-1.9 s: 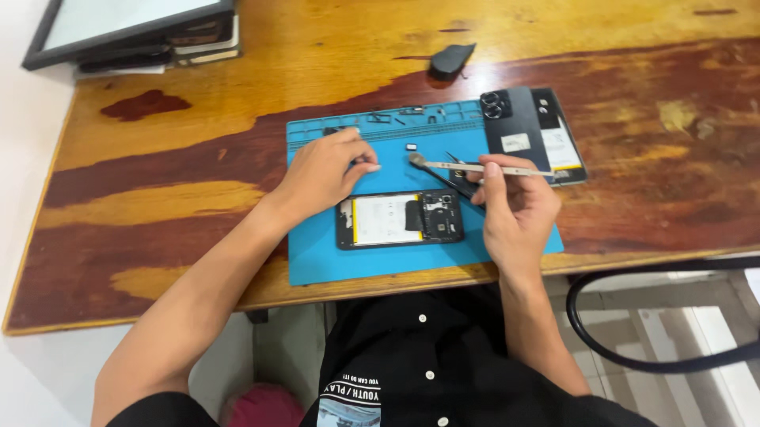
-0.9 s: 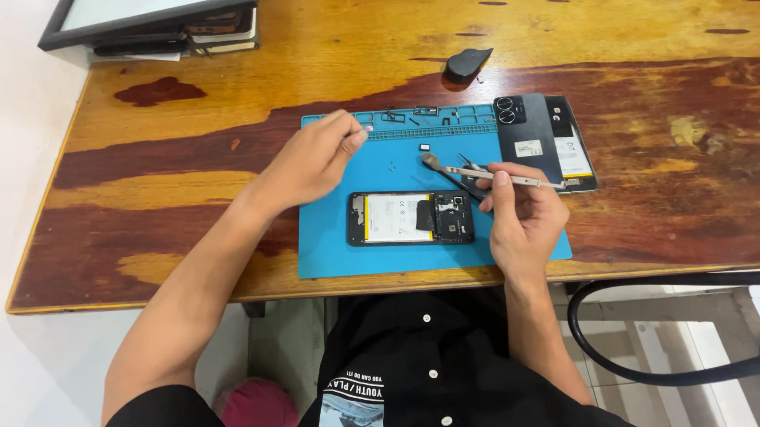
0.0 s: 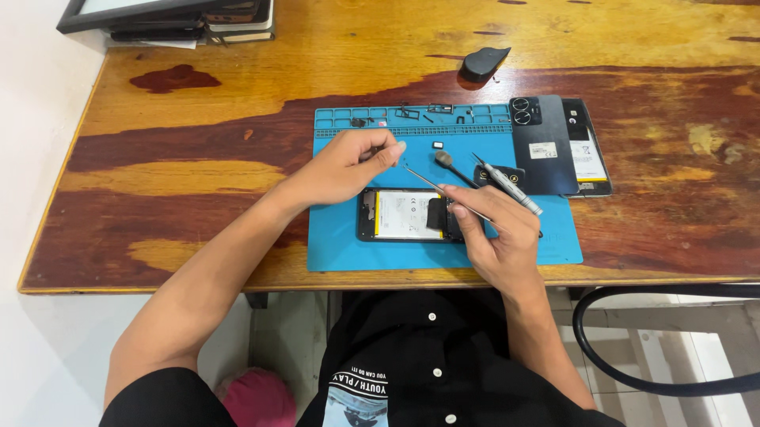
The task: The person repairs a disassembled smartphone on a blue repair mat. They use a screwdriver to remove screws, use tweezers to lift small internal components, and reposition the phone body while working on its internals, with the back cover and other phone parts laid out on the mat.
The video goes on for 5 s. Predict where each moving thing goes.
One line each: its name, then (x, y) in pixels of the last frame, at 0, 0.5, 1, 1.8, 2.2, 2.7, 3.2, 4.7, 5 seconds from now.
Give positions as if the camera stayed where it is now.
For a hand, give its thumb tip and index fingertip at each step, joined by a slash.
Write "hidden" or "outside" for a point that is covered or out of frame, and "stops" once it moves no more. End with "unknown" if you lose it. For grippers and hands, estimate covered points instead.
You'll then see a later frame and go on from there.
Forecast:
slim metal repair tool: (449, 195) (446, 198) (446, 198) (447, 199) (474, 210) (511, 217) (554, 222) (526, 223) (536, 221)
left hand: (402, 151)/(389, 171) (400, 149)/(386, 165) (402, 153)/(388, 174) (402, 157)/(387, 175) (421, 186)/(413, 188) (435, 205)/(435, 209) (430, 230)/(434, 215) (420, 257)/(428, 240) (419, 258)/(428, 240)
right hand: (452, 202)/(449, 184) (447, 205)/(441, 189) (447, 207)/(443, 188) (450, 206)/(443, 191) (459, 207)/(452, 197) (486, 212)/(475, 207) (531, 213)/(516, 212) (506, 214)/(496, 221) (512, 213)/(499, 219)

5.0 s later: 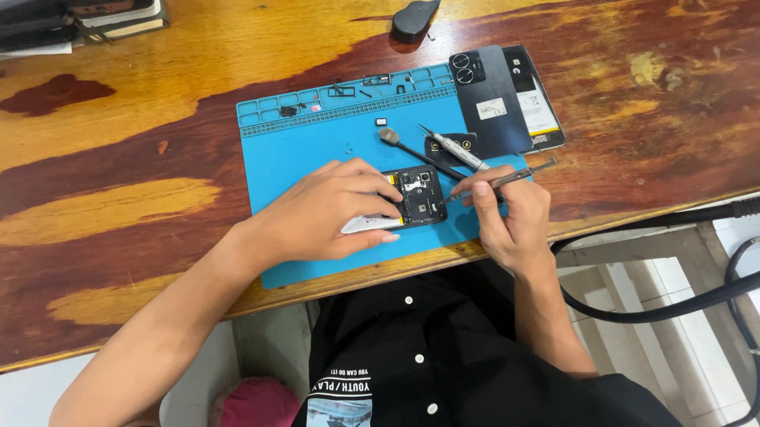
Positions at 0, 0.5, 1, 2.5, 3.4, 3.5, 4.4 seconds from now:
slim metal repair tool: (499, 181) (501, 181) (505, 182) (468, 174) (452, 179) (447, 179) (462, 161)
left hand: (389, 243)/(395, 222) (389, 245)/(399, 212) (172, 101)/(352, 76) (310, 108)/(320, 109) (288, 92)/(287, 90) (306, 107)/(305, 105) (461, 170)/(462, 157)
right hand: (475, 178)/(463, 186) (475, 178)/(463, 188) (477, 179)/(465, 187) (447, 187)/(445, 181) (451, 184)/(443, 174) (450, 185)/(440, 169) (446, 188)/(453, 176)

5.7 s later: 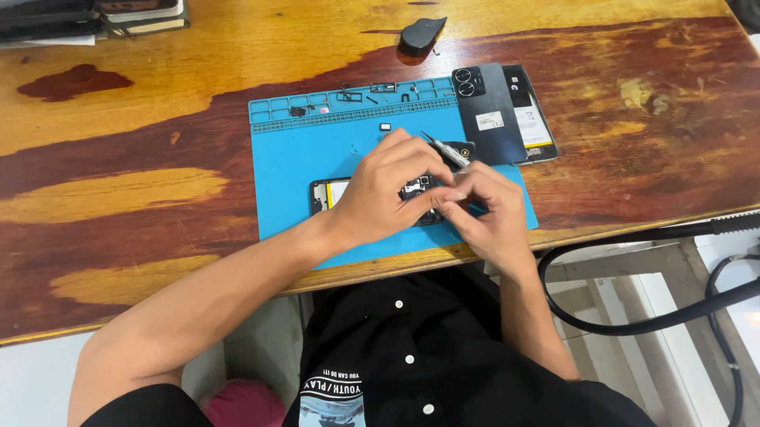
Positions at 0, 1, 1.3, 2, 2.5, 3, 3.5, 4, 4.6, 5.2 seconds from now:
slim metal repair tool: (458, 180) (465, 183) (457, 177) (451, 179) (483, 165) (496, 155) (503, 191) (501, 191) (500, 192) (491, 188)
left hand: (454, 197)/(447, 180) (453, 201)/(451, 181) (453, 197)/(456, 182) (379, 122)/(377, 117) (350, 147)/(355, 139) (390, 134)/(376, 137) (424, 160)/(426, 177) (420, 158)/(416, 179) stops
right hand: (435, 199)/(451, 197) (439, 198)/(453, 200) (435, 205)/(444, 196) (435, 200)/(446, 198) (457, 185)/(461, 182) (465, 176)/(462, 171) (470, 186)/(476, 172) (467, 185)/(472, 172) stops

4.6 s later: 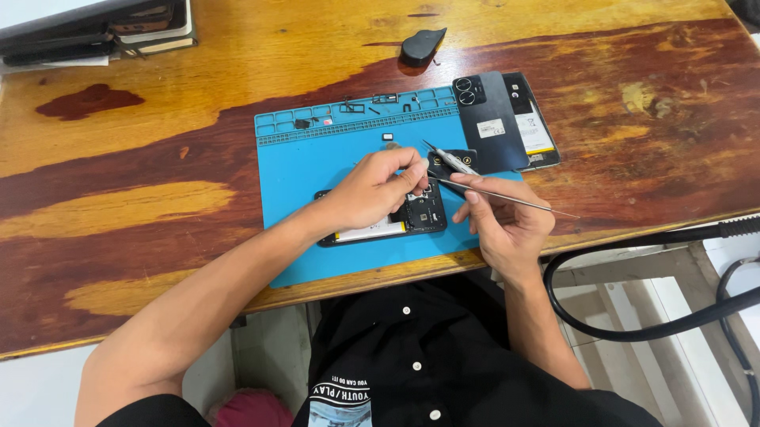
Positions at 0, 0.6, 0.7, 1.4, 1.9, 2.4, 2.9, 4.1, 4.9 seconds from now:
slim metal repair tool: (503, 198) (495, 194) (502, 196) (503, 196) (500, 186) (484, 178) (484, 179) (498, 187) (502, 202)
left hand: (424, 166)/(420, 189) (426, 168)/(421, 184) (421, 169)/(417, 186) (426, 175)/(418, 181) (429, 209)/(428, 175) (435, 234)/(439, 185) (435, 230)/(436, 187) (427, 178)/(427, 175) (428, 166)/(428, 177)
right hand: (471, 192)/(474, 183) (468, 191)/(473, 181) (467, 190)/(473, 182) (468, 186)/(470, 179) (466, 180)/(468, 171) (466, 175)/(464, 175) (463, 180)/(461, 176) (480, 184)/(475, 177) (471, 191)/(469, 181)

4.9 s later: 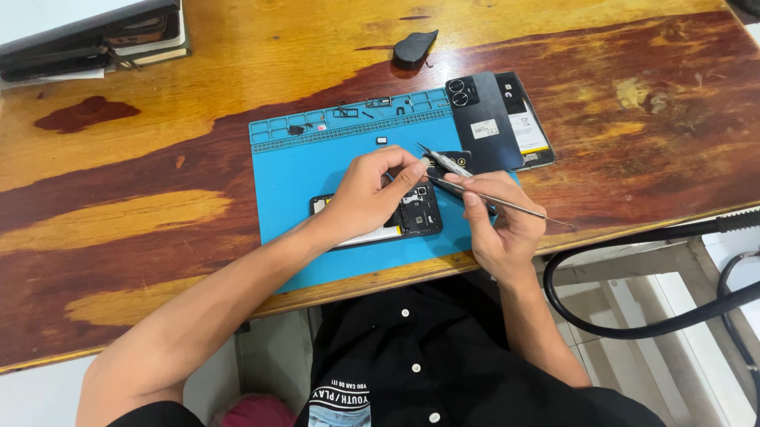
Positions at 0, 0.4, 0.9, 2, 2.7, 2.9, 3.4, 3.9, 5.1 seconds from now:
slim metal repair tool: (499, 202) (498, 190) (479, 191) (475, 191) (478, 189) (478, 188) (477, 184) (457, 162) (460, 174)
left hand: (424, 168)/(425, 178) (426, 187)/(426, 190) (433, 195)/(426, 204) (434, 193)/(430, 200) (435, 194)/(430, 197) (434, 193)/(433, 189) (436, 206)/(435, 195) (430, 195)/(435, 194) (440, 196)/(443, 181)
right hand: (467, 192)/(465, 182) (467, 183)/(464, 180) (458, 189)/(459, 188) (451, 190)/(452, 185) (453, 186)/(455, 181) (455, 187)/(455, 182) (450, 186)/(452, 183) (433, 180)/(447, 180) (437, 181)/(454, 185)

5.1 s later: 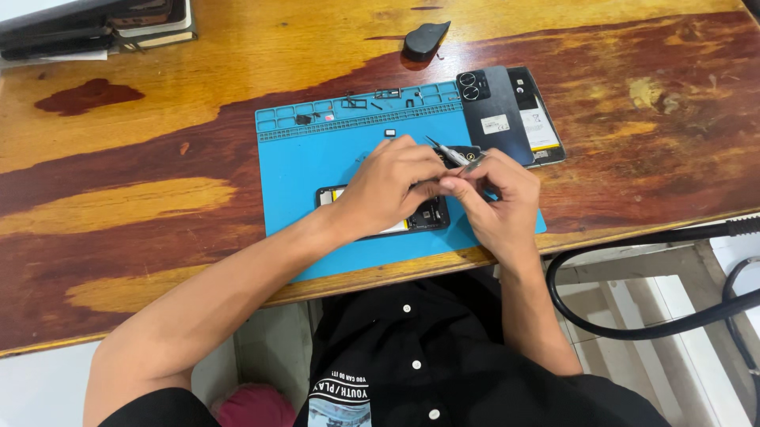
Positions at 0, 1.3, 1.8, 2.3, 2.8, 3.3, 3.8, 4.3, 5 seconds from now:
slim metal repair tool: (467, 170) (459, 173) (468, 166) (477, 155) (485, 159) (481, 166) (477, 179) stops
left hand: (445, 191)/(449, 176) (442, 189)/(449, 180) (441, 195)/(443, 183) (396, 131)/(394, 123) (368, 160)/(362, 150) (377, 142)/(359, 133) (407, 136)/(399, 141) (415, 147)/(408, 158) (410, 148)/(402, 164)
right hand: (443, 176)/(460, 180) (450, 177)/(457, 173) (456, 172)/(462, 173) (465, 167)/(469, 167) (472, 166)/(474, 167) (480, 166)/(481, 160) (477, 178)/(479, 167) stops

